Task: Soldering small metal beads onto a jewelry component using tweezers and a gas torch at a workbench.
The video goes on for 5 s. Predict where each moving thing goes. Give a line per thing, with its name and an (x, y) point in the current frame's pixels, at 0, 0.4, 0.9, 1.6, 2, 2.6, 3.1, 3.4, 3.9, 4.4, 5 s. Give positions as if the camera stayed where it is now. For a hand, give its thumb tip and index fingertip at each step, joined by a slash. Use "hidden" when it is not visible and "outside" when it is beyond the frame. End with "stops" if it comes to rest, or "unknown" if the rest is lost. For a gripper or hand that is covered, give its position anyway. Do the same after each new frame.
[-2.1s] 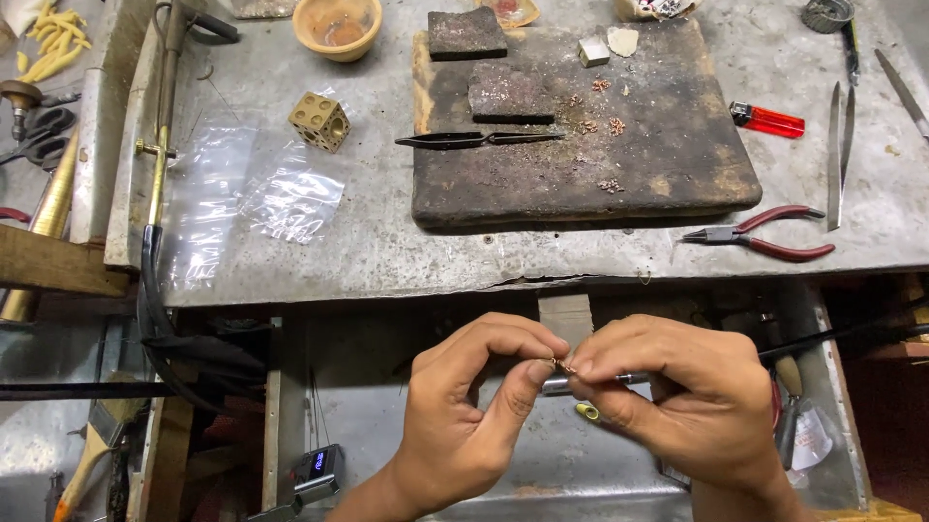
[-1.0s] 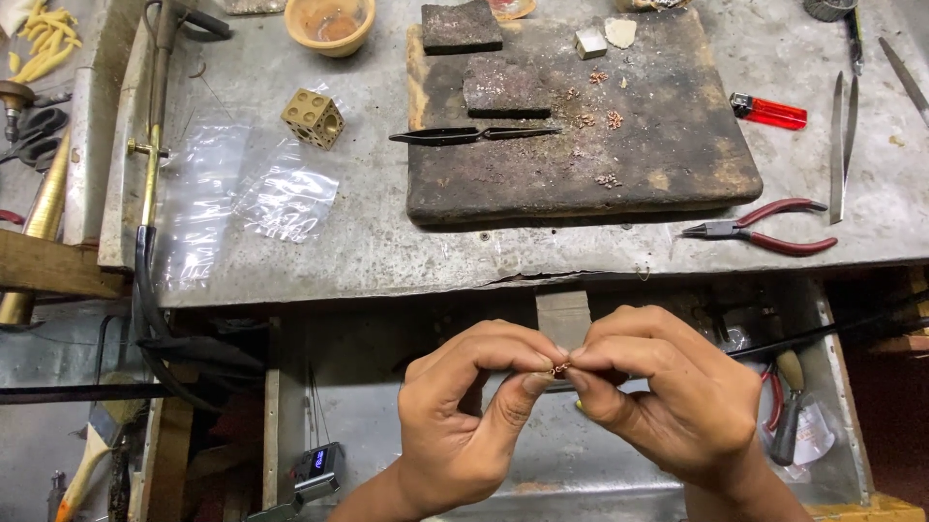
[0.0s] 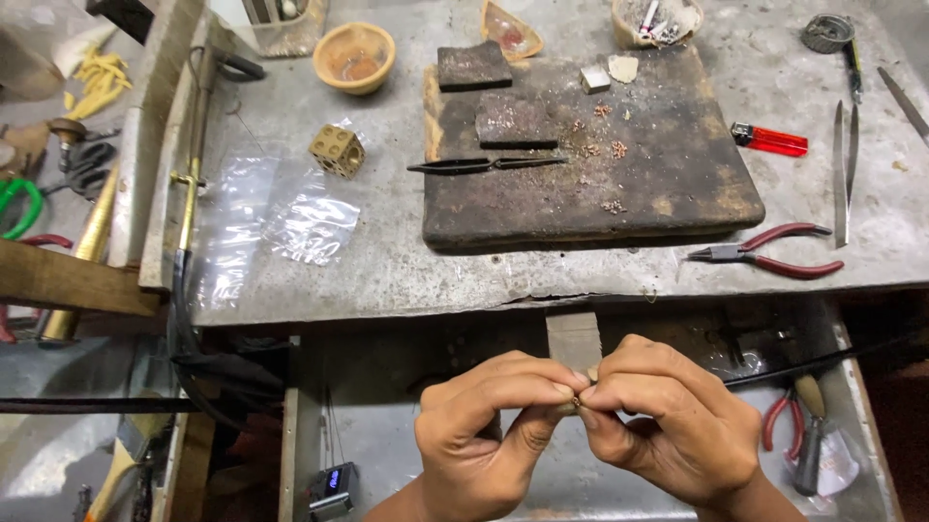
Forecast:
red-handled pliers: (764, 254) (764, 254) (764, 254) (764, 254) (764, 254) (770, 255) (724, 327) (570, 384) (574, 384) (567, 376) (565, 404)
thin copper chain: (579, 402) (582, 411) (576, 406) (631, 352) (598, 312) (558, 263) stops
small gold jewelry component: (573, 402) (580, 411) (574, 404) (482, 372) (446, 369) (448, 364) (481, 363) (486, 363) (526, 362) (527, 361) (545, 398)
left hand: (564, 409)/(572, 394) (574, 419)/(577, 407) (574, 413)/(572, 402) (479, 368)/(481, 376) (442, 373)/(442, 377) (439, 369)/(443, 368) (467, 370)/(474, 367) (474, 366)/(489, 366) (501, 372)/(512, 363) (503, 375)/(515, 360) (523, 402)/(531, 396)
right hand: (585, 409)/(591, 388) (588, 413)/(597, 398) (587, 412)/(593, 393) (679, 318)/(679, 315) (535, 248)/(538, 244) (802, 250)/(774, 226) (739, 338)/(722, 295) (549, 390)/(540, 381) (557, 394)/(539, 369) (563, 384)/(547, 363) (560, 406)/(551, 389)

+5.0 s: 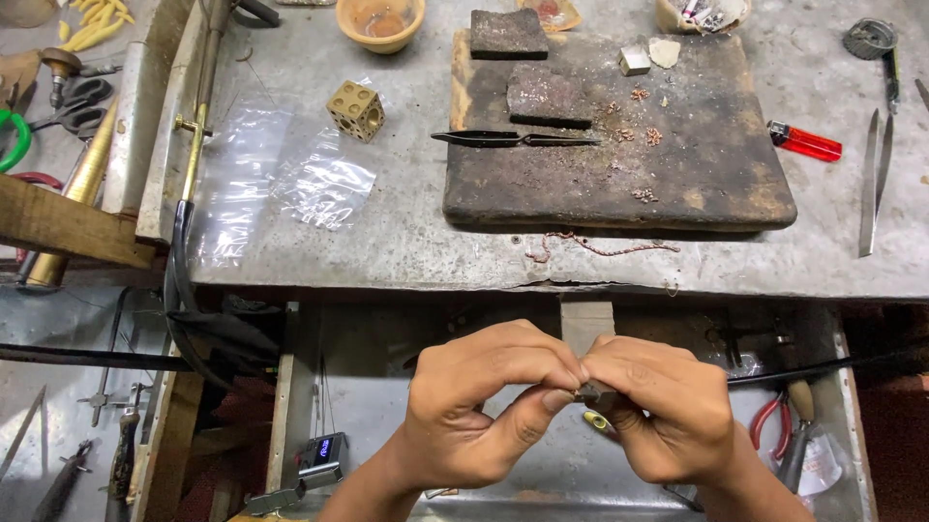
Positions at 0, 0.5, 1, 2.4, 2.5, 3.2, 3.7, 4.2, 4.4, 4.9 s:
red-handled pliers: (602, 397) (604, 411) hidden (874, 238) stops
thin copper chain: (595, 246) (595, 246) (595, 246) (577, 372) (586, 381) (605, 375) (602, 376) (599, 377) (595, 384) (583, 384)
small gold jewelry component: (579, 390) (584, 411) (540, 369) (571, 368) (582, 377) (593, 373) (592, 373) (590, 371) (586, 377) (575, 380)
left hand: (567, 393)/(572, 388) (567, 411)/(578, 406) (521, 370)/(532, 366) (560, 376)/(562, 360) (570, 383)/(572, 369) (592, 379)/(587, 365) (584, 381)/(586, 368) (585, 389)/(581, 374) (584, 399)/(578, 380) (580, 389)/(565, 383)
right hand: (589, 398)/(578, 380) (594, 391)/(567, 395) (712, 315)/(670, 306) (605, 381)/(600, 368) (606, 388)/(598, 376) (614, 380)/(600, 373) (607, 380)/(599, 376) (602, 379)/(597, 377) (601, 388)/(593, 380) (589, 387)/(579, 387)

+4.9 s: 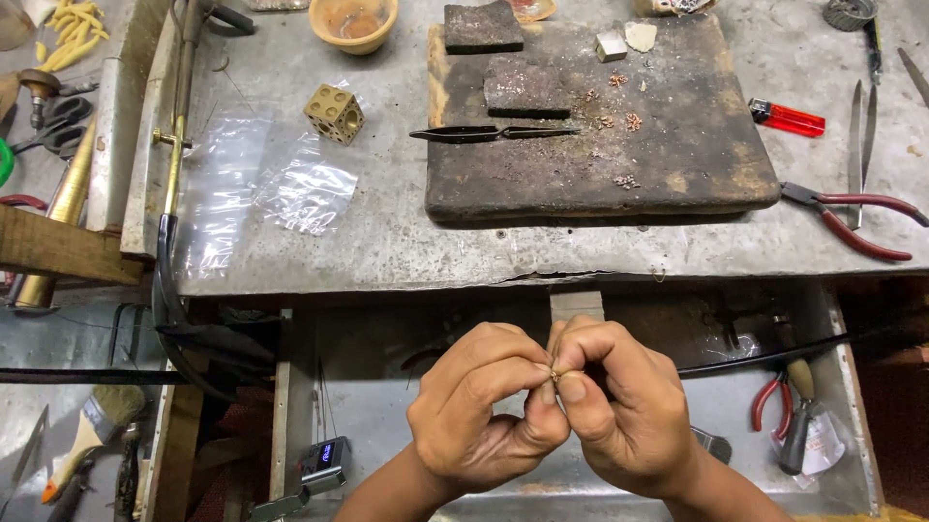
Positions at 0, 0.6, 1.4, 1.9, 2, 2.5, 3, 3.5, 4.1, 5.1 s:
red-handled pliers: (846, 212) (846, 212) (846, 212) (846, 212) (846, 212) (855, 203) (639, 334) (652, 377) (638, 374) (559, 365)
thin copper chain: (556, 377) (551, 380) (654, 318) (545, 263) (530, 255) (569, 245) stops
small gold jewelry component: (553, 373) (550, 375) hidden hidden hidden (470, 298) (518, 357) (574, 363) (562, 360) (533, 364)
left hand: (556, 382)/(542, 377) (554, 408)/(542, 379) (397, 271)/(397, 271) (407, 261)/(408, 267) (418, 260)/(412, 267) (460, 303)/(459, 310) (515, 362)/(509, 356) (566, 370)/(566, 356) (549, 366)/(550, 365) (515, 374)/(522, 362)
right hand: (568, 379)/(561, 379) (566, 381)/(563, 382) (792, 191)/(791, 206) (529, 252)/(530, 246) (551, 248)/(543, 240) (865, 205)/(840, 176) (584, 350)/(572, 337) (595, 363)/(589, 357) (575, 372)/(605, 338) (561, 348)/(539, 326)

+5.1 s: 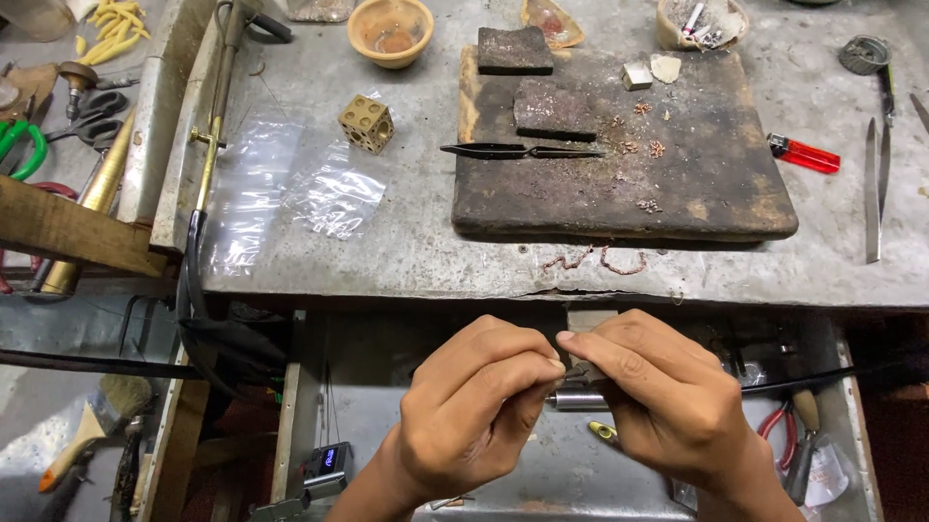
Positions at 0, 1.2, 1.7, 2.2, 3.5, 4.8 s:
red-handled pliers: (592, 377) (598, 399) (855, 231) (837, 249) stops
thin copper chain: (595, 261) (595, 261) (595, 261) (595, 261) (613, 387) (618, 386)
small gold jewelry component: (563, 376) (581, 397) (499, 348) (497, 335) (611, 387) (618, 384)
left hand: (551, 383)/(555, 373) (567, 409)/(571, 402) (493, 354)/(488, 347) (491, 334)/(488, 329) (603, 392)/(604, 384) (612, 392)/(615, 383)
right hand: (587, 362)/(566, 340) (596, 372)/(569, 362) (831, 231)/(859, 181) (586, 260)/(581, 254) (635, 383)/(620, 380) (630, 378)/(623, 389)

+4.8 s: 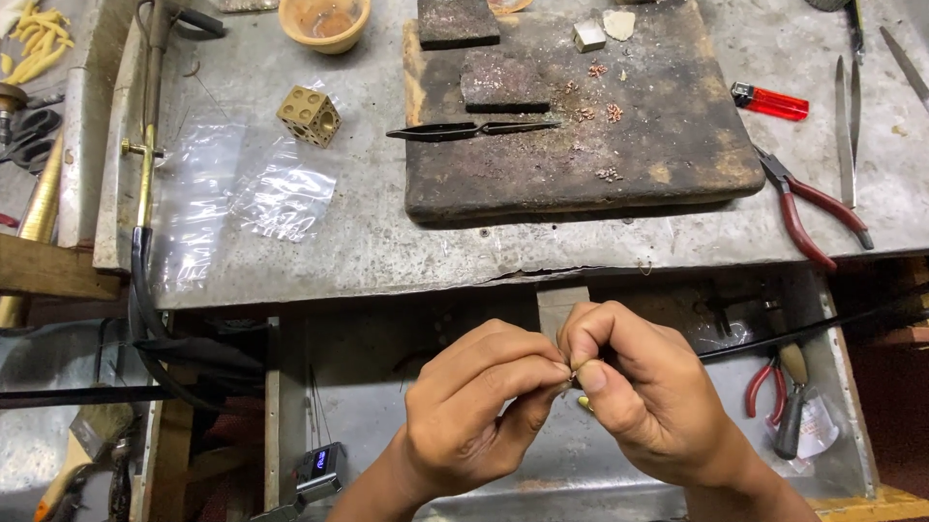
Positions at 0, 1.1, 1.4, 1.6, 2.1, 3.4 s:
thin copper chain: (575, 374) (556, 371) (556, 372) (557, 375) (559, 372) (553, 362)
small gold jewelry component: (570, 374) (553, 368) (553, 370) (554, 372) (555, 370) (549, 358)
left hand: (557, 387)/(565, 375) (546, 377)/(546, 367) (547, 379)/(547, 373) (548, 382)/(548, 376) (552, 375)/(549, 376) (538, 359)/(545, 364)
right hand: (583, 366)/(582, 376) (569, 373)/(569, 366) (574, 375)/(570, 362) (572, 376)/(570, 363) (573, 371)/(569, 363) (565, 364)/(570, 355)

